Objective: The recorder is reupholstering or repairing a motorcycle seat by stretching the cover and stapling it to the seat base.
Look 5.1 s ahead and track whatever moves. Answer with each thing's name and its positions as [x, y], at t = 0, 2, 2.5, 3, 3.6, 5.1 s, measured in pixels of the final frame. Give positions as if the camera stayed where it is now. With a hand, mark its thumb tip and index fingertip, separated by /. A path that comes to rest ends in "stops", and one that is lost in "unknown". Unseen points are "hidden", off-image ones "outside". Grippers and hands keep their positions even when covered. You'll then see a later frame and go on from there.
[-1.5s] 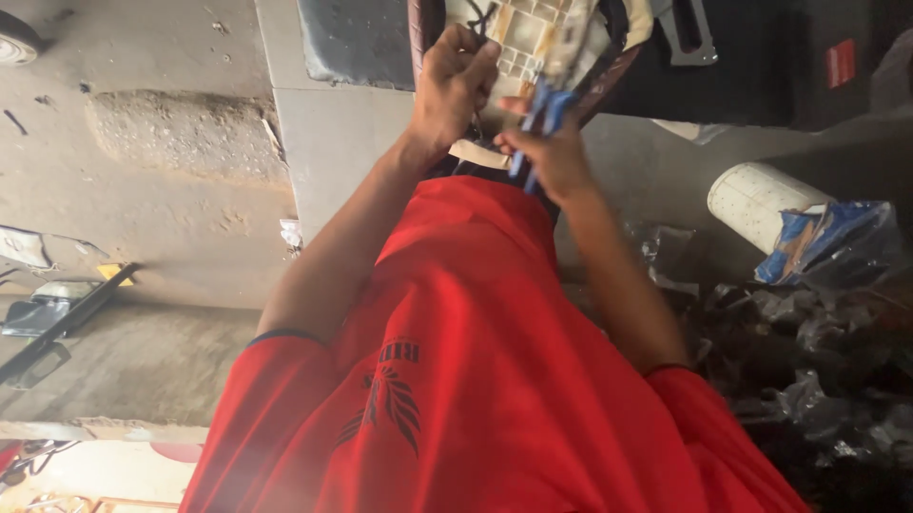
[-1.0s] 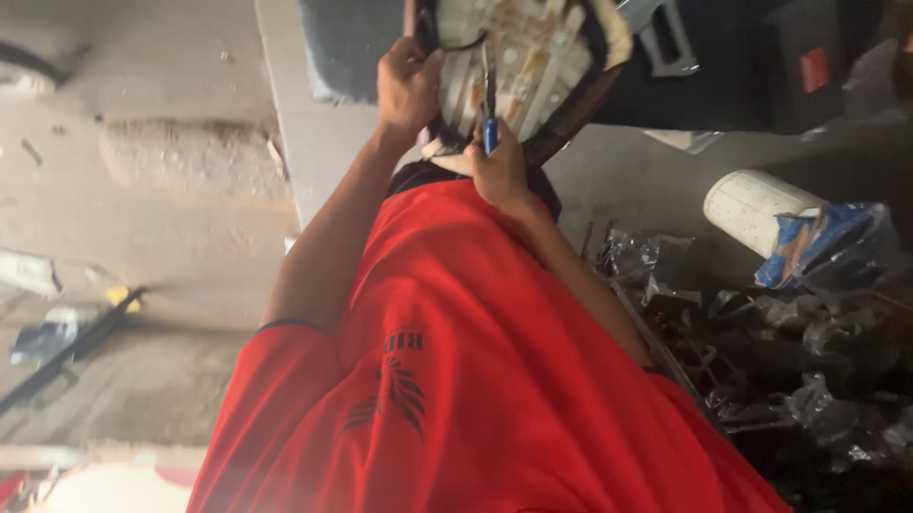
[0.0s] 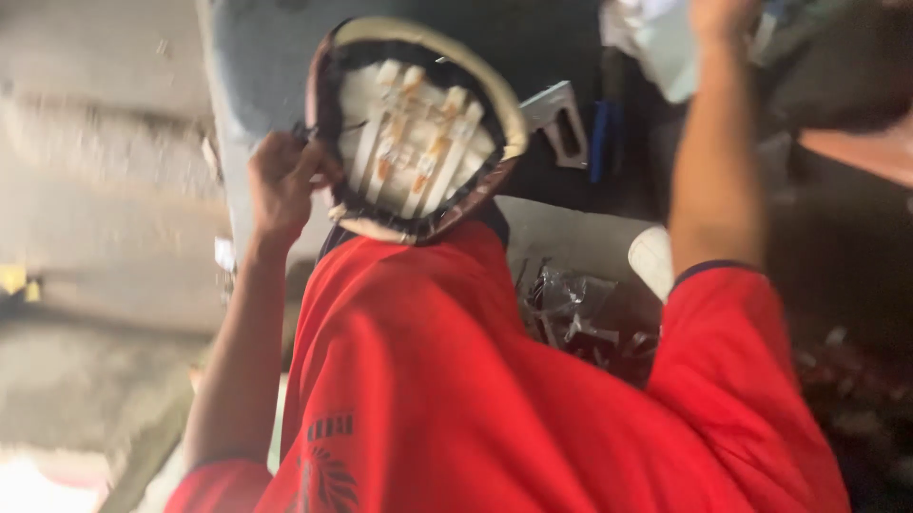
seat with brown and cream cover: [414, 131] hidden [394, 165] [414, 143] [403, 144] [411, 163]
white pen with blue tip: hidden [435, 240] [393, 215] [393, 191] [397, 200] [407, 205]

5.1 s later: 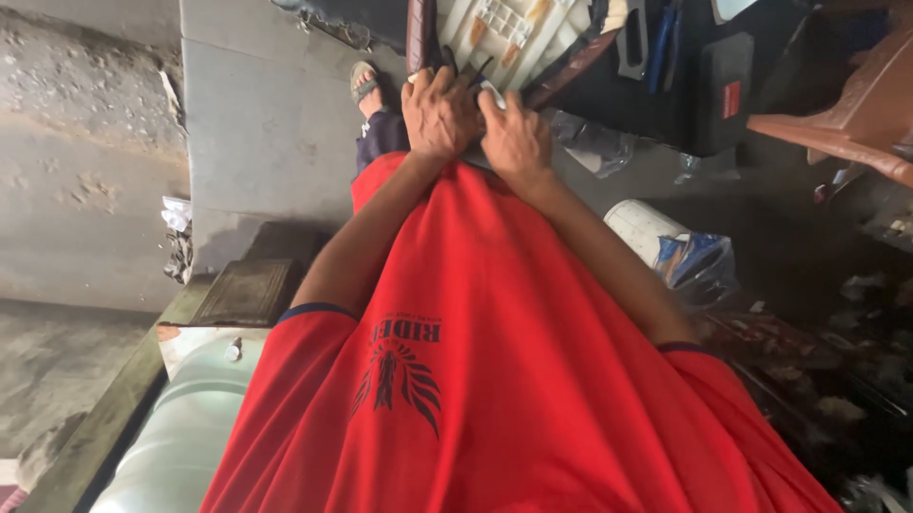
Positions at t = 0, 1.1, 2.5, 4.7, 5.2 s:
seat with brown and cream cover: [511, 40] [514, 18] [533, 18] hidden [503, 28]
white pen with blue tip: [494, 95] [514, 103] [517, 85] [648, 66] outside
left hand: [479, 100]/[469, 88] [483, 100]/[469, 83] outside unknown
right hand: [495, 120]/[487, 93] [515, 130]/[504, 93] [528, 113]/[528, 88] [641, 82]/[640, 62] [623, 18]/[595, 31]

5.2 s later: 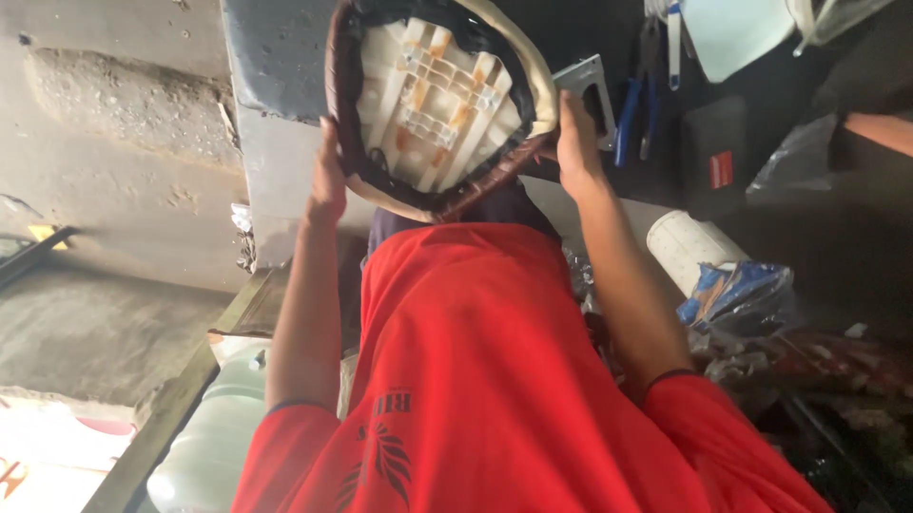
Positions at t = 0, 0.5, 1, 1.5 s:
seat with brown and cream cover: [439, 103] [453, 144] [437, 128] [388, 139]
left hand: [326, 125]/[357, 121] [376, 192]/[387, 191] [437, 221]/[430, 206] [356, 84]/[368, 83]
right hand: [568, 88]/[548, 94] [579, 79]/[566, 83] [459, 223]/[479, 197] [402, 114]/[396, 73]

